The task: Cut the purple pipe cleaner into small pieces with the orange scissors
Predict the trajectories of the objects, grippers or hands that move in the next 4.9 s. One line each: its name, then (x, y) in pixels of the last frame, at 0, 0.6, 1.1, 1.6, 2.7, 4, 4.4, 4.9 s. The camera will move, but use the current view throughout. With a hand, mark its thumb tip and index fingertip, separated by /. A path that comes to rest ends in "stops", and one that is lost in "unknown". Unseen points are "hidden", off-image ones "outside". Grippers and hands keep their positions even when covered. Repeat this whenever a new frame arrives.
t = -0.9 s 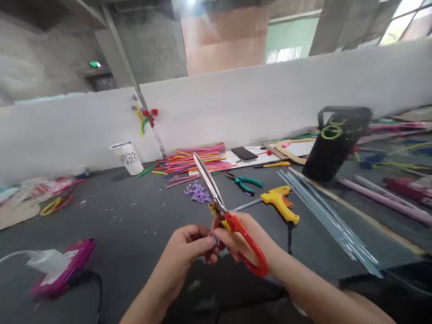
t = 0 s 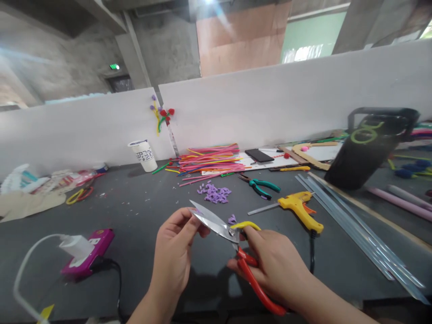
orange-handled scissors: (236, 239) (236, 240) (236, 240) (234, 240) (233, 241) (246, 219) (247, 217) (248, 216)
small purple pipe cleaner piece: (195, 213) (194, 212) (193, 212) (191, 212) (191, 212) (235, 240) (239, 241) (235, 237)
left hand: (200, 214)/(202, 217) (199, 215)/(201, 219) (199, 215)/(201, 219) (197, 214)/(199, 219) (196, 216)/(199, 218) (235, 243)/(234, 248) (236, 234)/(238, 249) (234, 234)/(237, 241)
right hand: (229, 260)/(242, 246) (229, 258)/(243, 247) (228, 257)/(245, 250) (230, 252)/(245, 252) (227, 258)/(241, 252) (236, 234)/(239, 237) (234, 230)/(235, 233) (234, 227)/(234, 229)

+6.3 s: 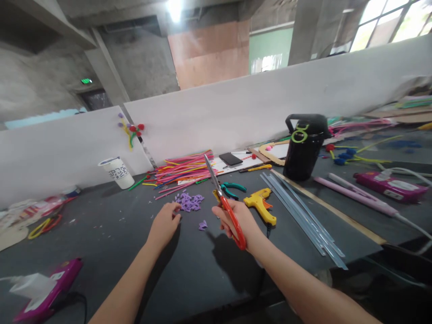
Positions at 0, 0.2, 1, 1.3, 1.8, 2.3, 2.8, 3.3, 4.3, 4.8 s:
orange-handled scissors: (222, 198) (219, 200) (205, 217) (205, 215) (205, 217) (200, 227) (200, 241) (200, 247) (199, 246) (203, 238)
small purple pipe cleaner piece: hidden hidden (194, 235) (193, 235) (196, 239) (196, 245) (161, 227) (154, 229) (151, 227) (158, 227)
left hand: (180, 213)/(184, 210) (187, 212)/(192, 214) (195, 235)/(192, 231) (193, 235)/(190, 234) (196, 239)/(196, 242) (195, 247)/(199, 248) (163, 229)/(162, 231) (158, 233)/(156, 228) (157, 232)/(155, 230) (161, 230)/(160, 232)
right hand: (211, 210)/(218, 214) (208, 211)/(215, 215) (192, 235)/(196, 234) (193, 232)/(197, 237) (196, 235)/(198, 236) (198, 244)/(201, 242) (192, 264)/(207, 249) (190, 271)/(207, 249) (189, 268)/(208, 255) (195, 253)/(210, 256)

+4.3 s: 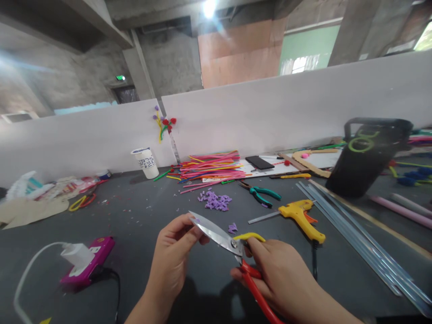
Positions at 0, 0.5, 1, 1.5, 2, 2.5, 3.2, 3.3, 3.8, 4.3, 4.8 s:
orange-handled scissors: (239, 250) (244, 243) (244, 224) (241, 226) (241, 227) (237, 244) (236, 244) (235, 244) (234, 244) (237, 241) (240, 239)
small purple pipe cleaner piece: (196, 221) (201, 221) (235, 252) (232, 245) (232, 246) (200, 219) (195, 216) (195, 216) (193, 215) (200, 219) (191, 218)
left hand: (202, 226)/(201, 224) (205, 225)/(204, 227) (236, 255)/(238, 257) (229, 251)/(234, 250) (230, 253)/(235, 252) (202, 223)/(201, 221) (198, 221)/(200, 222) (198, 220)/(199, 222) (197, 220)/(198, 220) (201, 221)/(201, 221) (192, 220)/(192, 220)
right hand: (232, 272)/(248, 262) (236, 256)/(253, 263) (230, 243)/(234, 245) (234, 241)/(236, 242) (231, 237)/(236, 243) (232, 259)/(246, 251) (231, 253)/(246, 249) (231, 254)/(245, 249) (228, 256)/(245, 253) (228, 257)/(243, 252) (235, 258)/(243, 240)

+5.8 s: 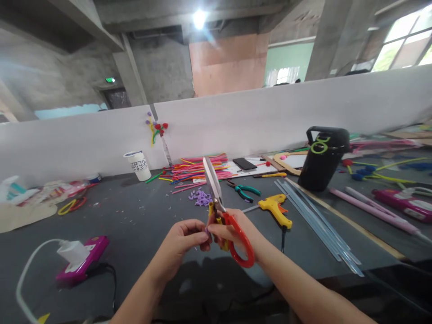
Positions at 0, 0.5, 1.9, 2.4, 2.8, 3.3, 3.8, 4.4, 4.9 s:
orange-handled scissors: (222, 210) (218, 218) (225, 203) (223, 206) (226, 205) (221, 228) stops
small purple pipe cleaner piece: (207, 231) (212, 233) (211, 215) (213, 222) (196, 210) (185, 207) (182, 207) stops
left hand: (210, 235)/(211, 237) (212, 237)/(214, 234) (212, 217)/(213, 220) (215, 223)/(216, 227) (199, 215)/(198, 217) (188, 209)/(187, 206) (185, 210)/(184, 208) stops
right hand: (208, 228)/(210, 229) (217, 232)/(216, 231) (212, 214)/(214, 216) (213, 221)/(216, 222) (215, 215)/(219, 219) (214, 239)/(226, 233) (214, 239)/(227, 234) (213, 238)/(227, 236) (213, 238)/(228, 239)

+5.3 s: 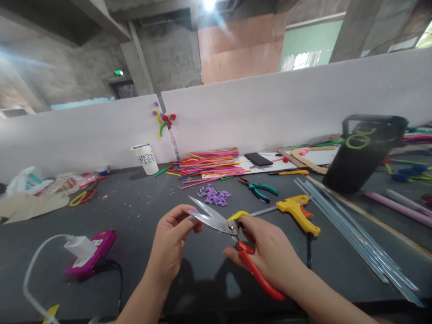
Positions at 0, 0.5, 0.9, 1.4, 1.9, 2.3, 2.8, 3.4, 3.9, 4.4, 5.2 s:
orange-handled scissors: (235, 230) (232, 232) (232, 233) (232, 234) (235, 232) (233, 231) (233, 232) (236, 229) (249, 215) (242, 224) (252, 218)
small purple pipe cleaner piece: (193, 213) (196, 216) (195, 216) (196, 217) (198, 214) (193, 214) (193, 215) (196, 214) (226, 237) (230, 242) (232, 239)
left hand: (199, 215)/(197, 215) (200, 217)/(198, 214) (200, 218)/(200, 217) (200, 219)/(201, 218) (200, 216)/(198, 215) (199, 220)/(200, 218) (197, 219)/(199, 217) (198, 217)/(196, 215) (229, 240)/(228, 243) (227, 246)/(232, 249) (231, 237)/(237, 246)
right hand: (227, 246)/(238, 236) (226, 247)/(239, 237) (225, 248)/(240, 240) (225, 249)/(241, 243) (224, 247)/(240, 240) (227, 245)/(241, 237) (226, 245)/(244, 240) (228, 241)/(244, 237) (232, 231)/(232, 233) (234, 241)/(235, 243) (236, 233)/(236, 234)

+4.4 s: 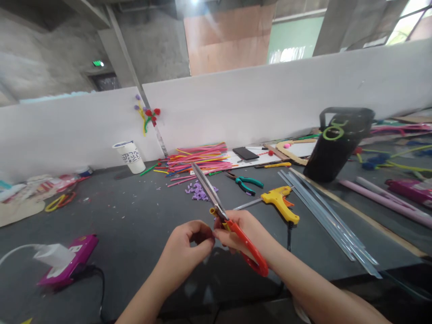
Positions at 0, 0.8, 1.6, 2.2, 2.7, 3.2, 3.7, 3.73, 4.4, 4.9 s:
orange-handled scissors: (225, 219) (234, 212) (228, 209) (227, 214) (227, 218) (217, 222) (211, 229) stops
small purple pipe cleaner piece: (213, 238) (214, 234) (211, 230) (214, 237) (215, 239) (184, 211) (172, 209) stops
left hand: (210, 241)/(215, 244) (213, 233)/(218, 241) (207, 233)/(208, 242) (215, 238)/(216, 242) (217, 241)/(219, 244) (186, 213)/(184, 215) (175, 213)/(176, 212) stops
right hand: (217, 236)/(218, 238) (218, 228)/(218, 229) (213, 224)/(216, 227) (212, 230)/(215, 232) (213, 234)/(215, 235) (216, 238)/(218, 229) (207, 245)/(219, 235) stops

